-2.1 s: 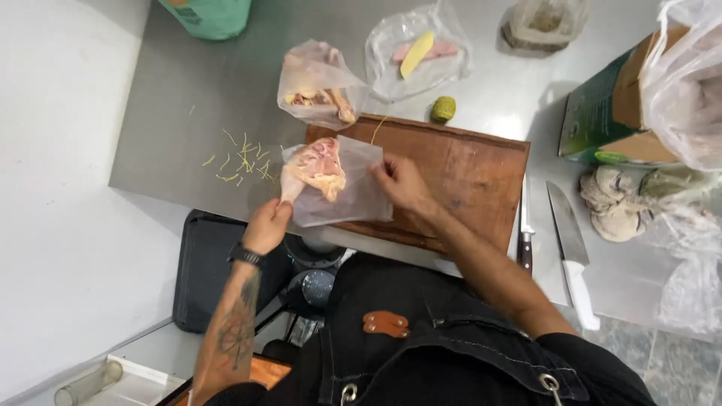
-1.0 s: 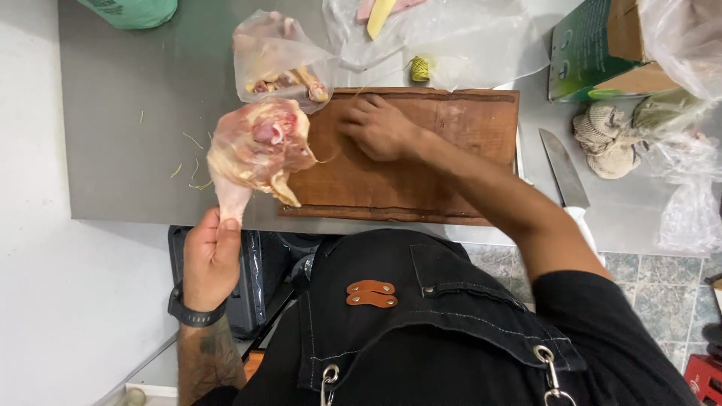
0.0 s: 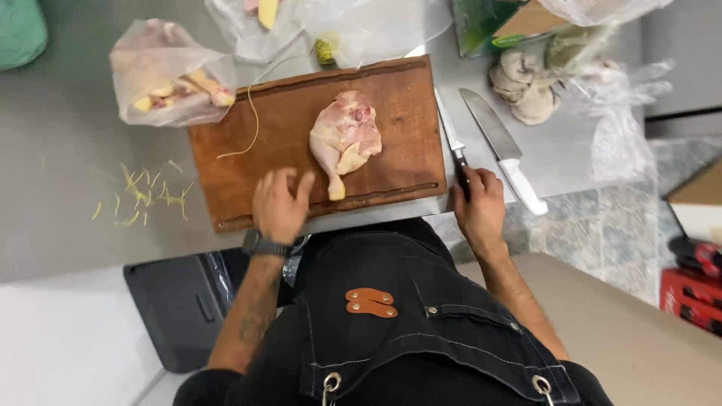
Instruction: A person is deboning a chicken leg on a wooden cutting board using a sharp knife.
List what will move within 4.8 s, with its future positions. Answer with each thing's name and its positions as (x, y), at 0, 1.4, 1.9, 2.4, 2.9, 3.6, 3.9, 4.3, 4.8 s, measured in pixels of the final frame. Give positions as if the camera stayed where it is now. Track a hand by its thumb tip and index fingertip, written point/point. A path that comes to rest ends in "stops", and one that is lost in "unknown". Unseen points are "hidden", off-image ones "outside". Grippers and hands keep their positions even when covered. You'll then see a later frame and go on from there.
boning knife with dark handle: (455, 144) (452, 169) (476, 183) (463, 220) (512, 203) (561, 186) (538, 177) (530, 174) (471, 138)
large white-handled knife: (504, 152) (407, 154) (370, 162) (377, 182) (395, 184) (416, 154) (458, 142) (479, 126) (479, 126)
left hand: (312, 176)/(292, 174) (379, 211)/(377, 215) (311, 218)/(305, 209) (311, 237)/(303, 226) (324, 228)/(319, 219) (406, 202)/(403, 210) (481, 184)/(463, 176) (473, 208)/(469, 193) (331, 183)/(325, 177)
right hand: (458, 185)/(466, 168) (452, 177)/(442, 182) (482, 176)/(469, 203) (470, 199)/(457, 224) (466, 216)/(457, 229) (552, 205)/(528, 203) (532, 204)/(530, 185) (532, 189)/(531, 169) (471, 164)/(478, 147)

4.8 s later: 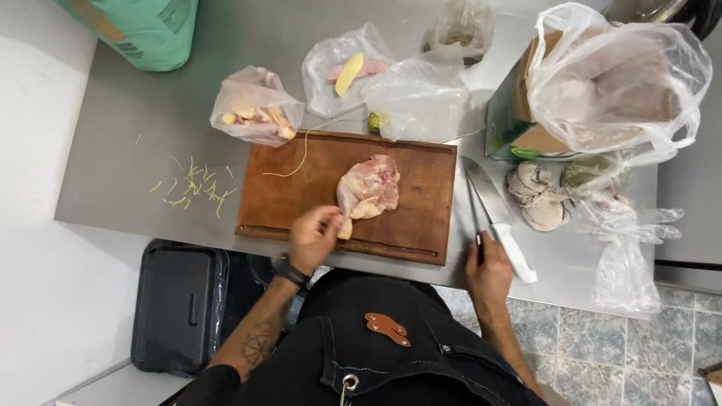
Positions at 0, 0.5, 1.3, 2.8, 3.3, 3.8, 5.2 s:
beige kitchen cloth: (539, 196) (539, 196) (504, 272) (643, 401) (704, 328) (310, 40) (551, 252)
left hand: (343, 217)/(340, 211) (357, 240)/(357, 232) (447, 242)/(470, 254) (383, 210)/(379, 207) (280, 221)/(277, 221) (231, 272)/(235, 276) (362, 304)/(380, 283)
right hand: (473, 244)/(483, 231) (559, 234)/(562, 229) (577, 294)/(565, 295) outside (608, 174)/(641, 148) (317, 8)/outside (493, 286)/(496, 263)

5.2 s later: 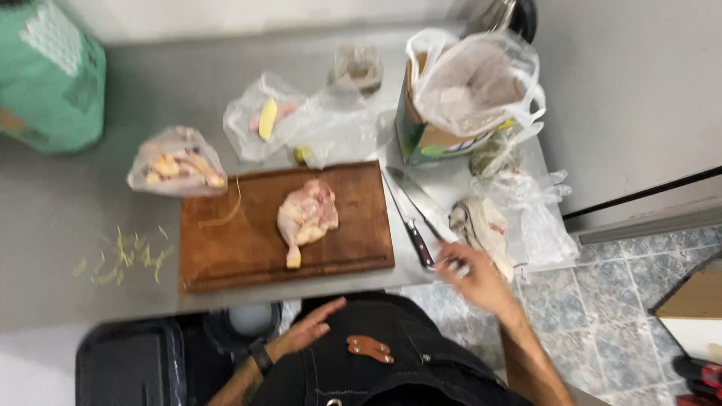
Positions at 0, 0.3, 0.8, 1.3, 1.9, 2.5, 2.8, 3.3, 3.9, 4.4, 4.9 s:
raw chicken leg: (307, 215) (307, 215) (312, 215) (317, 197) (288, 234) (288, 234) (288, 234) (288, 226) (291, 219) (299, 219) (300, 217)
boning knife with dark handle: (408, 223) (408, 223) (408, 223) (408, 223) (401, 215) (358, 238) (359, 236) (381, 236) (323, 214) (322, 210) (320, 192)
length of yellow twine: (237, 206) (237, 206) (237, 206) (237, 206) (239, 198) (210, 212) stops
left hand: (328, 330)/(341, 305) (321, 332)/(331, 322) (304, 212)/(284, 205) (316, 204)/(298, 194) (236, 223)/(227, 218) (263, 218)/(260, 210) (308, 224)/(320, 202) (305, 204)/(295, 193) (287, 215)/(283, 214) (300, 221)/(295, 218) (298, 223)/(298, 222)
right hand: (437, 273)/(435, 253) (419, 319)/(404, 313) (421, 329)/(406, 306) (411, 261)/(421, 240) (411, 248)/(411, 219) (368, 262)/(371, 255) (366, 253)/(372, 248) (389, 256)/(393, 247) (346, 233)/(334, 216) (360, 231)/(339, 213) (349, 211)/(326, 191)

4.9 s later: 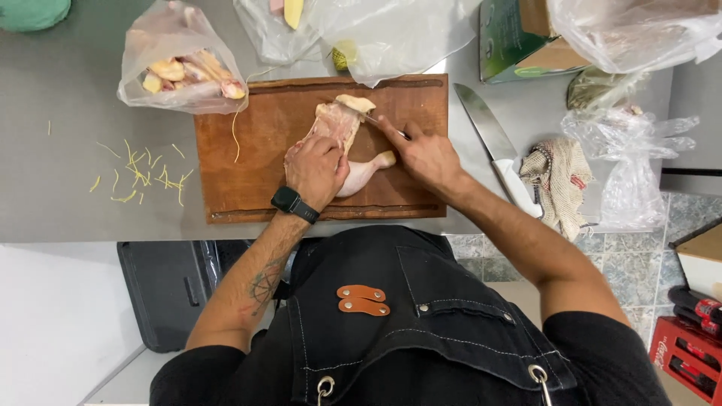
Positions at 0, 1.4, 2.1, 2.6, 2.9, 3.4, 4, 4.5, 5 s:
raw chicken leg: (344, 147) (338, 160) (338, 160) (341, 155) (346, 163) (316, 159) (305, 172) (309, 166) (322, 169)
boning knife with dark handle: (375, 122) (432, 171) (429, 160) (387, 150) (385, 167) (382, 139) (327, 197) (311, 197) (315, 196)
piece of chicken skin and fat: (355, 104) (389, 76) (159, 71) hidden hidden hidden hidden hidden hidden
left hand: (344, 157)/(343, 155) (382, 77)/(385, 75) (211, 87)/(205, 58) (313, 164)/(300, 156) (329, 170)/(314, 163) (302, 148)/(275, 142) (283, 186)/(257, 163) (313, 208)/(307, 138) (332, 218)/(331, 157)
right hand: (408, 149)/(382, 120) (469, 200)/(442, 177) (457, 198)/(446, 170) (390, 191)/(394, 161) (387, 207)/(394, 163) (381, 185)/(401, 130) (366, 226)/(348, 198) (342, 238)/(336, 210) (351, 232)/(339, 206)

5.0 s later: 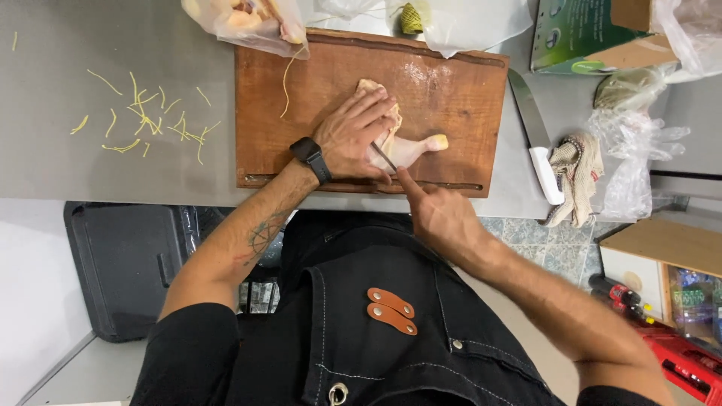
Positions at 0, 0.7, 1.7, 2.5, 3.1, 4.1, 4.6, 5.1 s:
raw chicken leg: (386, 133) (391, 135) (377, 122) (377, 125) (374, 122) (373, 127) (383, 132) (390, 133)
boning knife with dark handle: (387, 160) (413, 162) (433, 143) (445, 139) (442, 146) (463, 137) (479, 140) (456, 156)
left hand: (391, 187)/(396, 120) (387, 176)/(394, 122) (413, 162)/(410, 134) (401, 165)/(398, 153) (421, 155)/(401, 119) (416, 165)/(405, 129) (417, 160)/(414, 159) (423, 171)/(419, 167)
right hand: (418, 202)/(403, 174) (476, 189)/(441, 175) (490, 146)/(454, 144) (505, 156)/(464, 145) (490, 154)/(447, 146) (523, 123)/(522, 131) (511, 165)/(481, 160) (510, 161)/(501, 161)

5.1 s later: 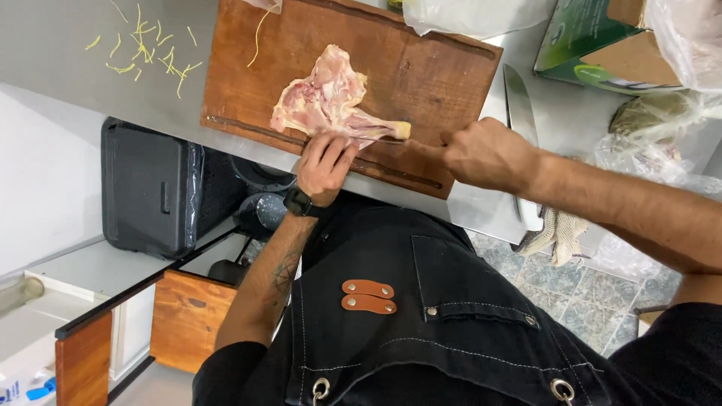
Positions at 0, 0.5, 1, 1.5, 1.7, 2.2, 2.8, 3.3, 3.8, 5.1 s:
boning knife with dark handle: (389, 140) (378, 132) (407, 124) (382, 134) (381, 133) (386, 130) (365, 120) (358, 116) (337, 124) (373, 144)
left hand: (357, 149)/(357, 145) (362, 147)/(362, 139) (362, 144)/(362, 142) (359, 147)/(359, 146) (362, 140)/(360, 141) (356, 149)/(350, 148) (346, 143)/(333, 121) (328, 135)/(326, 118) (324, 124)/(325, 114) (352, 150)/(337, 127)
right hand: (444, 159)/(439, 158) (418, 143)/(423, 150) (444, 130)/(451, 145) (446, 142)/(405, 140) (434, 139)/(410, 143) (465, 151)/(436, 144) (402, 171)/(384, 141) (386, 170)/(375, 137) (367, 161)/(359, 150) (420, 176)/(395, 155)

